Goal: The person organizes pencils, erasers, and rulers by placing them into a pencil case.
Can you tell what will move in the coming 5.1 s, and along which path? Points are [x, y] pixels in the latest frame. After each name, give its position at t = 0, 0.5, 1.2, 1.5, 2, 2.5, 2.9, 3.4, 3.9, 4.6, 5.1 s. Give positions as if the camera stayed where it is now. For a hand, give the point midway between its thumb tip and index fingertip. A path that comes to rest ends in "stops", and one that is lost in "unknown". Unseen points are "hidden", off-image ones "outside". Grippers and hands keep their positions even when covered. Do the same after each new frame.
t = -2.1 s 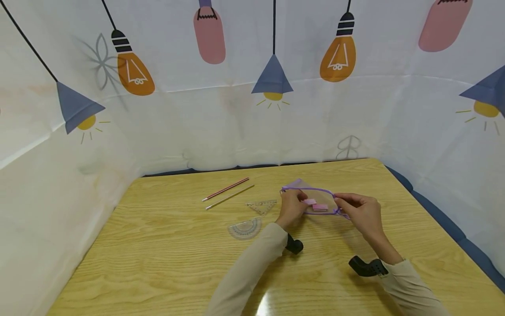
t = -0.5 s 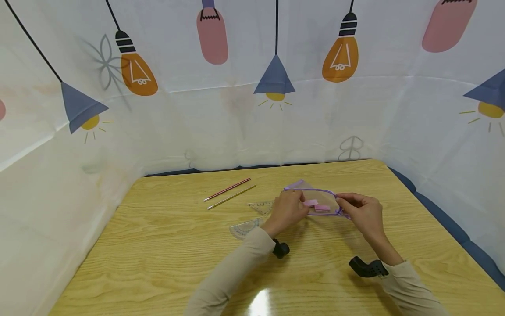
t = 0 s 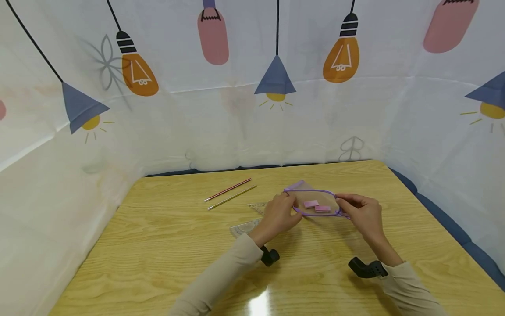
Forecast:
clear plastic protractor: [243, 229] [243, 229] [243, 229] [243, 229] [243, 229] [256, 226] [257, 226] [256, 226] [256, 226] [254, 224] [257, 221]
left hand: [300, 213] [292, 219] [277, 222] [268, 226] [257, 228] [253, 232] [254, 234] [252, 235] [252, 235] [252, 232] [256, 225]

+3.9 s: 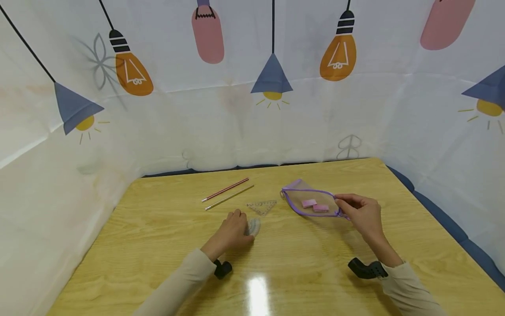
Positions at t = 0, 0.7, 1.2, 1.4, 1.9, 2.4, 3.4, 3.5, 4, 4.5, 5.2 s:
clear plastic protractor: [252, 226] [251, 225] [254, 222] [256, 221] [262, 219] [269, 219] [285, 218] [286, 218] [293, 213] [303, 209] [311, 206]
left hand: [250, 235] [249, 232] [254, 225] [255, 225] [261, 223] [268, 224] [282, 224] [283, 224] [291, 220] [299, 216] [308, 214]

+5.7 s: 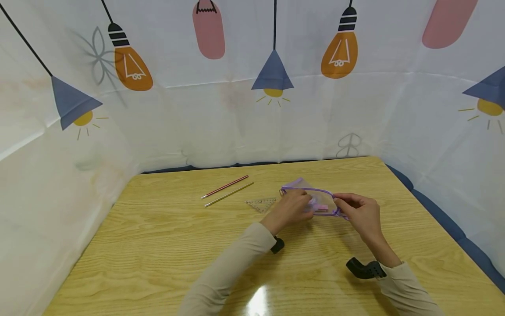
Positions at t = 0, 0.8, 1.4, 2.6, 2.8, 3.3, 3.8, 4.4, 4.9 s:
clear plastic protractor: [315, 205] [322, 205] [325, 206] [327, 207] [327, 207] [328, 207] [326, 207] [316, 205] [316, 205]
left hand: [314, 210] [320, 208] [324, 205] [325, 209] [324, 210] [322, 212] [320, 212] [314, 211] [307, 209]

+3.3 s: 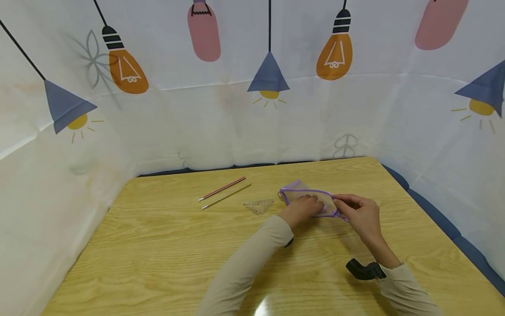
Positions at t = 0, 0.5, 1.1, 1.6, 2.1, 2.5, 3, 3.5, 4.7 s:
purple mesh pencil case: [320, 198] [316, 197] [314, 199] [311, 202] [309, 202] stops
clear plastic protractor: [325, 208] [322, 208] [312, 205] stops
left hand: [320, 213] [317, 212] [311, 212] [304, 210] [289, 205] [280, 203] [271, 202] [265, 203] [263, 211]

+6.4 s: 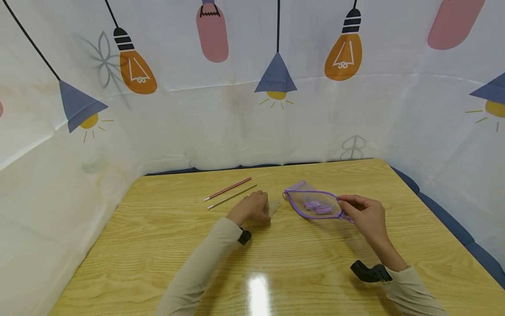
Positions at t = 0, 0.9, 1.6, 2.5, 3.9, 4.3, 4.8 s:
clear triangular set square: [272, 207] [275, 207] [280, 209] [293, 209] [315, 209] [318, 209] [321, 209]
left hand: [267, 215] [271, 212] [279, 213] [290, 217] [313, 215] stops

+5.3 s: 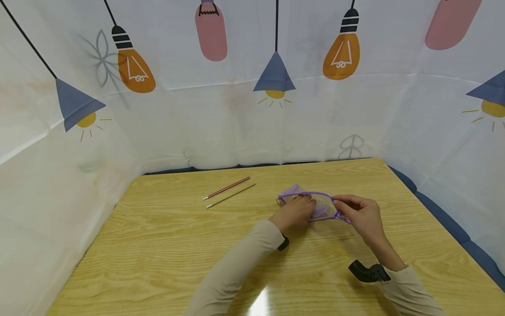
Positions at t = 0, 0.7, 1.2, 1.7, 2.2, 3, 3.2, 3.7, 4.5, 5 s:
purple mesh pencil case: [318, 204] [318, 203] [318, 202] [313, 202] [310, 202] [307, 201] [306, 201] stops
clear triangular set square: [321, 208] [322, 207] [322, 208] [319, 207] [309, 203] stops
left hand: [315, 213] [316, 215] [316, 213] [310, 214] [304, 212] [290, 208] [284, 207] [267, 201] [240, 198] [230, 196]

